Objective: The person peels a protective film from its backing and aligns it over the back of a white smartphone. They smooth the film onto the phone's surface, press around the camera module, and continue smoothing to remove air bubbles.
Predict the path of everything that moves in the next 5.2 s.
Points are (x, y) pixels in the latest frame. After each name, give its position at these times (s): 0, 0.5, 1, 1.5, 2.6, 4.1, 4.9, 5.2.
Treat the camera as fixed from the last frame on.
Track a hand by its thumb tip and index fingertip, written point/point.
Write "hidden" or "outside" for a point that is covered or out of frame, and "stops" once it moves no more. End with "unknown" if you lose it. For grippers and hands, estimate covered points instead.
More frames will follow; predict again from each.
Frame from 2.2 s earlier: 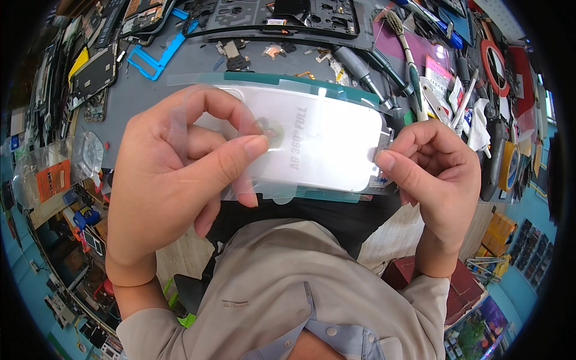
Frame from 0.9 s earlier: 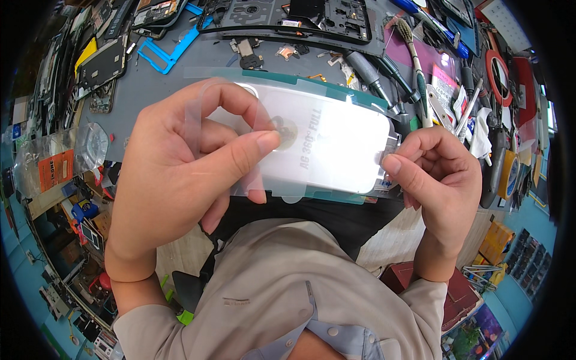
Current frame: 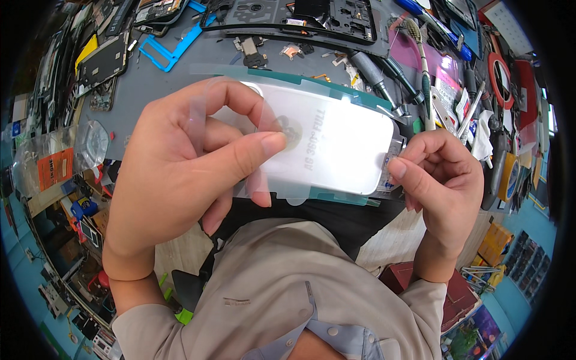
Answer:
left hand: (273, 137)/(256, 132) (274, 134)/(259, 131) (273, 135)/(258, 132) (273, 137)/(260, 128) (269, 131)/(253, 120) (275, 135)/(261, 121) stops
right hand: (392, 163)/(404, 154) (393, 161)/(405, 153) (392, 162)/(406, 152) (391, 161)/(406, 152) (400, 164)/(410, 154) (427, 146)/(435, 130) (407, 122)/(423, 102) (410, 113)/(427, 91)

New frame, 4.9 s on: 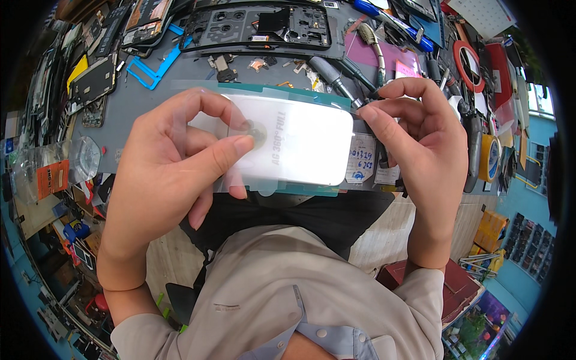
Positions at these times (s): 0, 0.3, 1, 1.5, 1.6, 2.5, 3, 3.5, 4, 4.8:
right hand: (369, 115)/(384, 95) (370, 107)/(387, 85) (372, 115)/(384, 85) (365, 208)/(345, 177) (365, 206)/(349, 176) (366, 186)/(354, 149) (377, 173)/(350, 133) (377, 177)/(348, 138) (361, 210)/(349, 174) (368, 167)/(357, 122)

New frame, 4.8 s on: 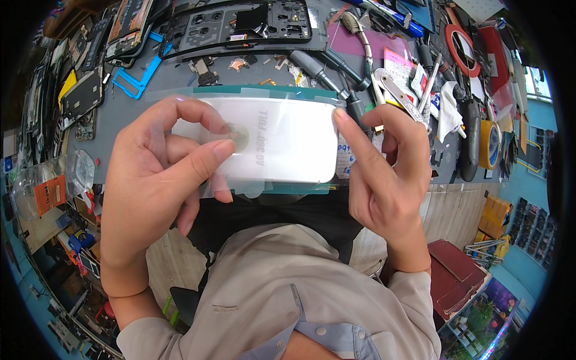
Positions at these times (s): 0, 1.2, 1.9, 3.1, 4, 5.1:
clear protective film: (250, 139) (251, 137) (253, 137) (296, 147) (247, 136) (255, 138)
left hand: (225, 138)/(213, 131) (222, 130)/(215, 126) (231, 116)/(220, 126) (290, 115)/(260, 126) (181, 123)/(186, 116) (187, 129)/(180, 128)
right hand: (361, 160)/(344, 115) (389, 169)/(375, 127) (363, 186)/(348, 157) (370, 177)/(354, 151) (357, 171)/(365, 124) (295, 194)/(272, 145)

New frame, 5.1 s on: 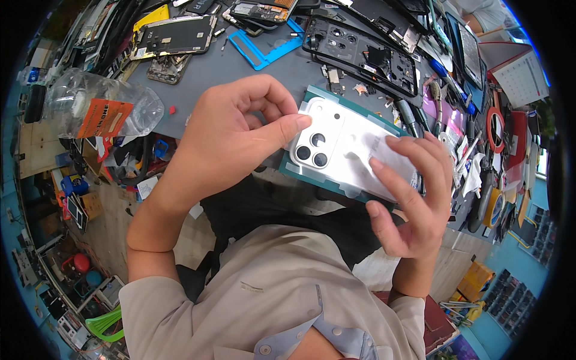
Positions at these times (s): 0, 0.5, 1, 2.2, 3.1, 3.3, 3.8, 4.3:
clear protective film: (362, 153) (359, 150) (359, 153) (357, 154) (362, 158) (362, 153) (367, 155) (389, 158)
left hand: (303, 121)/(291, 116) (304, 122)/(289, 121) (299, 127)/(287, 128) (292, 132)/(283, 130) (336, 169)/(323, 142) (351, 124)/(331, 107) (360, 152)/(348, 149) (377, 159)/(371, 156)
right hand: (371, 205)/(375, 163) (344, 222)/(344, 183) (334, 228)/(344, 170) (362, 225)/(390, 143) (422, 198)/(455, 175) (420, 192)/(457, 174) (416, 187)/(436, 170) (414, 187)/(427, 174)

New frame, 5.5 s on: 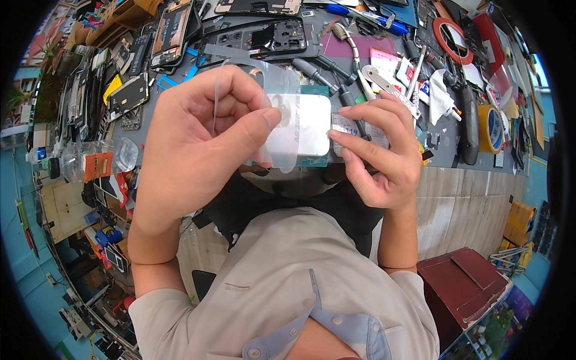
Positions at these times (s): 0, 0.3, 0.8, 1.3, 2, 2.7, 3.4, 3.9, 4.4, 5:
left hand: (274, 114)/(266, 115) (274, 113)/(266, 114) (276, 110)/(267, 113) (277, 104)/(270, 109) (273, 105)/(272, 106) (266, 107)/(265, 107) (259, 105)/(260, 107) (258, 105)/(260, 107) (262, 91)/(264, 97) (252, 86)/(257, 93)

